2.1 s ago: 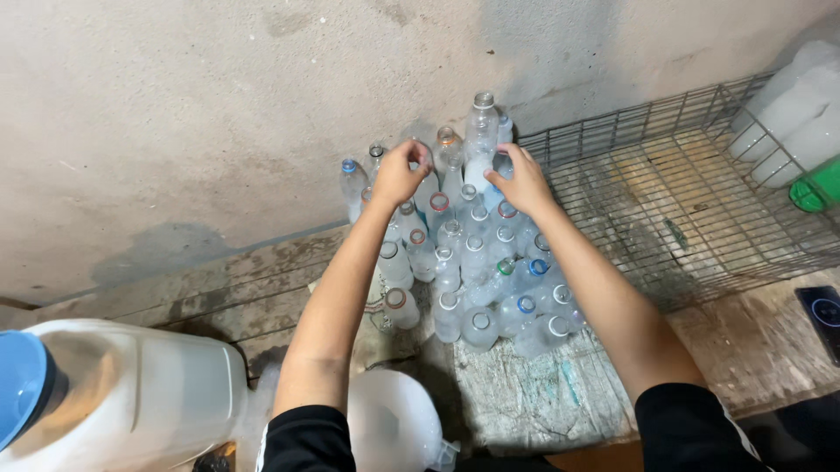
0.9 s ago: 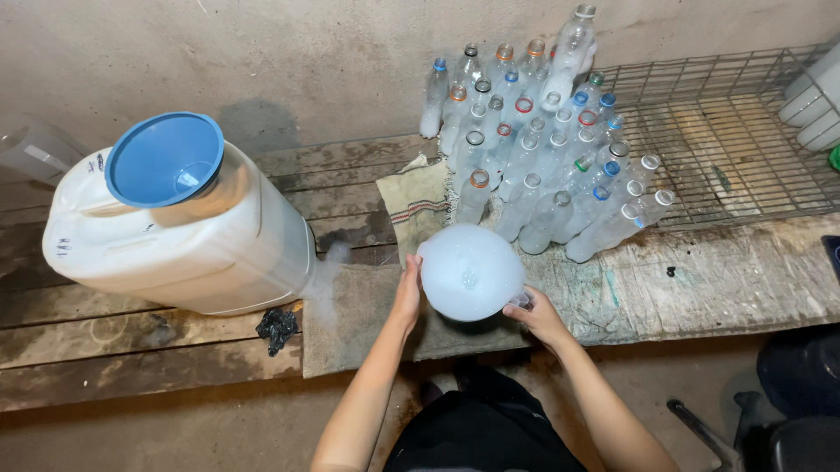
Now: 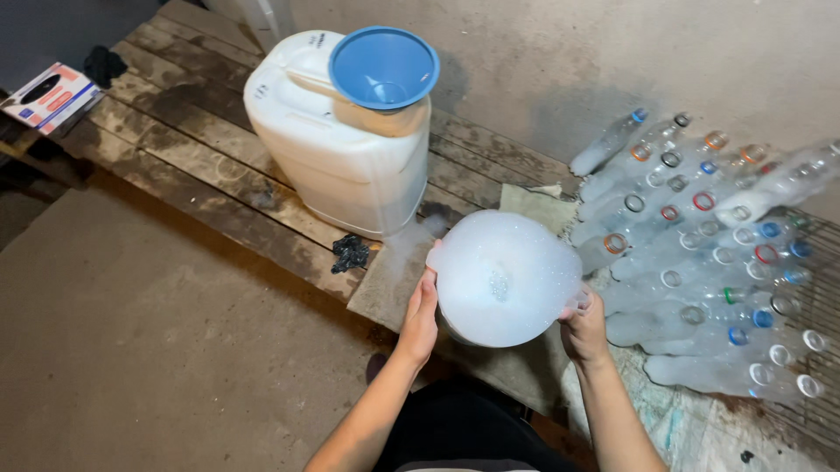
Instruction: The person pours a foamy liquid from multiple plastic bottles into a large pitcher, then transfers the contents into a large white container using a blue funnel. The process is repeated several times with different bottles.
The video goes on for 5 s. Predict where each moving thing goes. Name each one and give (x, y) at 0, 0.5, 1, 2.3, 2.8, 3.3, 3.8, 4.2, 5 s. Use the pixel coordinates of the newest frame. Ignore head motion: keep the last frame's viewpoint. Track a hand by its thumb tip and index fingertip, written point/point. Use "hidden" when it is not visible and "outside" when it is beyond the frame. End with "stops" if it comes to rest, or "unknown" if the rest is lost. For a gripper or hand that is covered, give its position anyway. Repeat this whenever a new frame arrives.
large translucent plastic pitcher: (504, 279) (412, 235) (425, 200) (494, 77) (499, 76) (493, 68) (491, 61) stops
left hand: (431, 271)/(441, 247) (333, 231)/(356, 202) (309, 150)/(328, 125) (363, 114)/(363, 67) (362, 112)/(360, 67) (363, 113)/(361, 65) (364, 113)/(362, 64) (365, 113)/(361, 67) (366, 114)/(352, 77)
right hand: (552, 308)/(555, 285) (480, 275)/(489, 255) (481, 245)/(498, 250) (533, 48)/(573, 51) (527, 49)/(565, 32) (513, 38)/(550, 25) (499, 29)/(545, 18) stops

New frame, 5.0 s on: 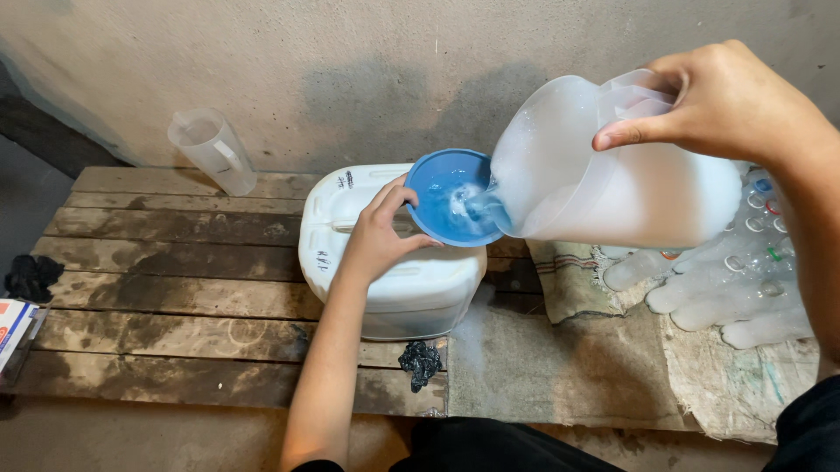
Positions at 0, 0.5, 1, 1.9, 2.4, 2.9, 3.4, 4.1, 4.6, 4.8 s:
large translucent plastic pitcher: (610, 168) (608, 164) (604, 159) (591, 153) (583, 140) (583, 136) (591, 131) (601, 121) (601, 105) (600, 103)
right hand: (600, 144)/(621, 116) (602, 147)/(631, 115) (601, 148)/(617, 106) (590, 167)/(660, 126) (587, 167)/(657, 119) (568, 177)/(629, 129) (553, 186)/(625, 145) (546, 182)/(624, 151) (545, 181)/(630, 160) (544, 179)/(625, 158)

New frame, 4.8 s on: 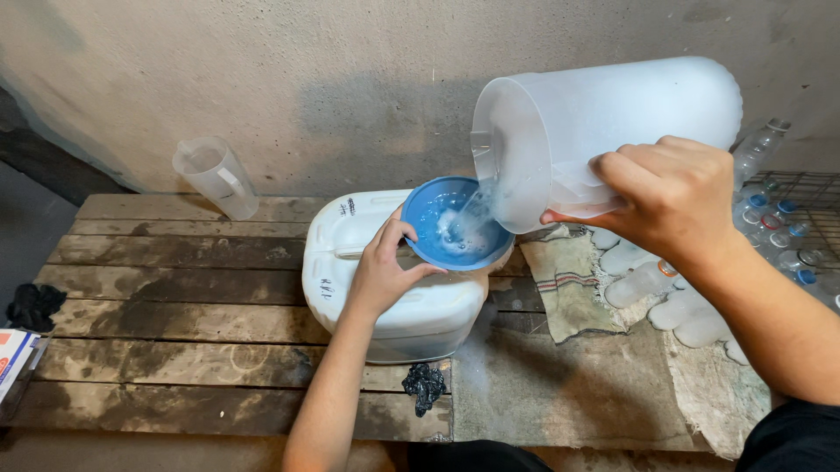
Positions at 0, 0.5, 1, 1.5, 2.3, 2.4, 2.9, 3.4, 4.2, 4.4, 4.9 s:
large translucent plastic pitcher: (597, 138) (605, 128) (607, 110) (603, 129) (593, 213) (598, 225) (625, 270) (599, 283) (571, 299) (563, 310) (563, 376)
left hand: (444, 271)/(413, 246) (444, 271)/(413, 245) (445, 271)/(414, 245) (445, 272)/(414, 245) (443, 271)/(413, 244) (442, 271)/(412, 244) (442, 271)/(411, 243) (441, 269)/(411, 238) (441, 269)/(412, 233) (442, 271)/(414, 233) (415, 336)/(398, 305)
right hand: (546, 211)/(624, 189) (545, 206)/(620, 193) (556, 211)/(609, 193) (557, 205)/(626, 189) (623, 277)/(684, 268) (631, 290)/(688, 285) (686, 341)/(714, 319) (669, 350)/(685, 322) (641, 354)/(657, 330) (634, 368)/(648, 343) (640, 440)/(642, 420)

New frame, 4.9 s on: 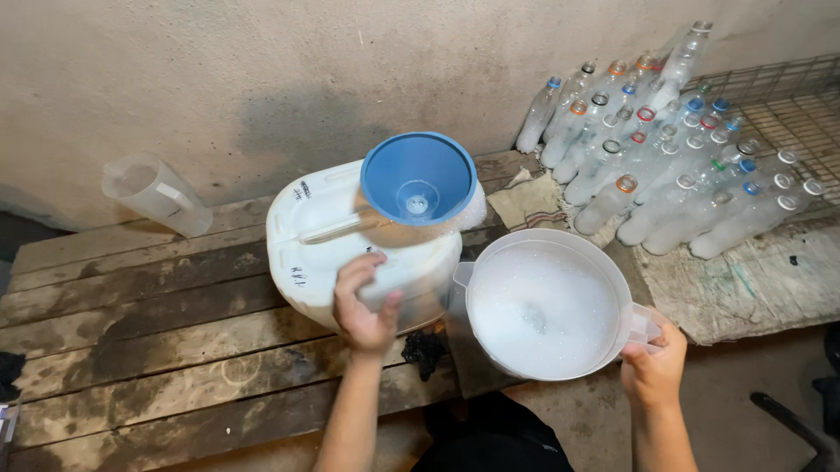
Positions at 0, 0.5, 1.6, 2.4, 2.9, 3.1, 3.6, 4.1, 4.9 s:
large translucent plastic pitcher: (547, 305) (584, 344) (618, 298) (601, 286) stops
clear plastic bottle with blue neck ring: (618, 105) (618, 105) (618, 105) (618, 105) (618, 105) (618, 105) (598, 118) (611, 114) (698, 21)
clear plastic bottle with white neck ring: hidden hidden hidden (666, 120) (666, 120) (666, 120) (629, 114) (631, 114) (741, 13)
left hand: (396, 297)/(373, 272) (503, 365)/(508, 321) (578, 310)/(551, 282) (557, 242)/(536, 222) (635, 149)/(631, 123) (636, 120)/(632, 95) (601, 117)/(604, 98) (615, 110)/(611, 97) outside
right hand: (627, 344)/(625, 327) (652, 389)/(644, 363) (664, 315)/(661, 298) (694, 293)/(699, 281) (711, 165)/(724, 146) (691, 123)/(703, 105) (637, 103)/(632, 86) (635, 103)/(634, 89) outside

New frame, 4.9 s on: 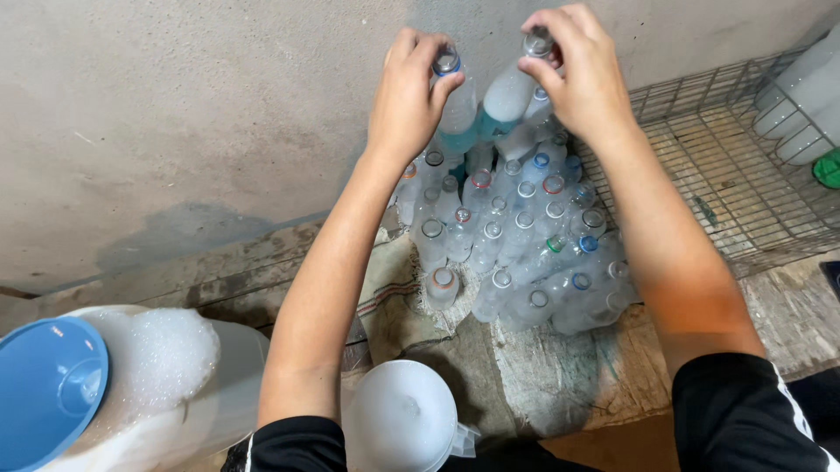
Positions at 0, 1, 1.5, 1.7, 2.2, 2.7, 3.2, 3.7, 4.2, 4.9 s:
clear plastic bottle with blue neck ring: (454, 109) (296, 438) (336, 442) (336, 445) (345, 422) (323, 416) (294, 415) (274, 440) (263, 445) (256, 449)
clear plastic bottle with white neck ring: (512, 92) (499, 387) (501, 396) (506, 394) (505, 377) (515, 360) (519, 332) (522, 326) (528, 328) (537, 323)
left hand: (459, 76)/(450, 51) (295, 437)/(277, 419) (334, 445)/(323, 427) (346, 450)/(326, 429) (369, 428)/(334, 405) (338, 437)/(302, 407) (282, 426)/(281, 403) (255, 436)/(273, 417) (246, 438)/(262, 421) (245, 443)/(261, 425)
right hand: (521, 64)/(528, 32) (511, 383)/(512, 354) (505, 402)/(502, 381) (504, 401)/(507, 378) (479, 397)/(495, 361) (503, 381)/(515, 342) (529, 350)/(503, 321) (525, 333)/(499, 317) (522, 324)/(499, 316) (525, 319)/(504, 313)

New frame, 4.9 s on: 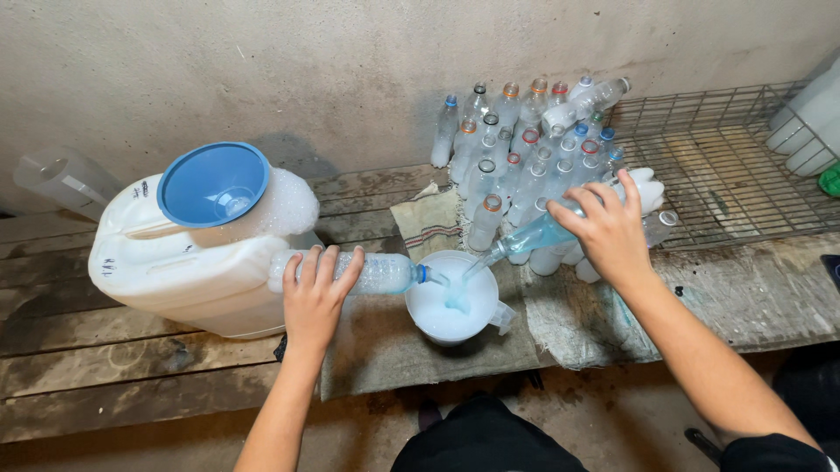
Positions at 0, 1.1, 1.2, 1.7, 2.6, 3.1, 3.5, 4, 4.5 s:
clear plastic bottle with blue neck ring: (349, 273) (345, 266) (344, 266) (345, 264) (409, 254) (460, 189) (493, 91) (503, 92) (505, 109)
clear plastic bottle with white neck ring: (577, 216) (583, 191) (585, 190) (576, 198) (579, 264) (635, 214) (639, 108) (565, 81) (543, 115)
left hand: (344, 264)/(357, 254) (349, 258)/(359, 248) (347, 257)/(359, 248) (340, 254)/(355, 244) (435, 290)/(400, 231) (483, 210)/(453, 168) (521, 112)/(487, 87) (523, 100)/(491, 74) (518, 126)/(500, 97)
right hand: (568, 210)/(552, 204) (562, 186)/(550, 184) (560, 185)/(549, 182) (556, 193)/(543, 188) (566, 275)/(589, 243) (609, 224)/(640, 195) (611, 119)/(654, 90) (555, 91)/(574, 65) (541, 122)/(546, 102)

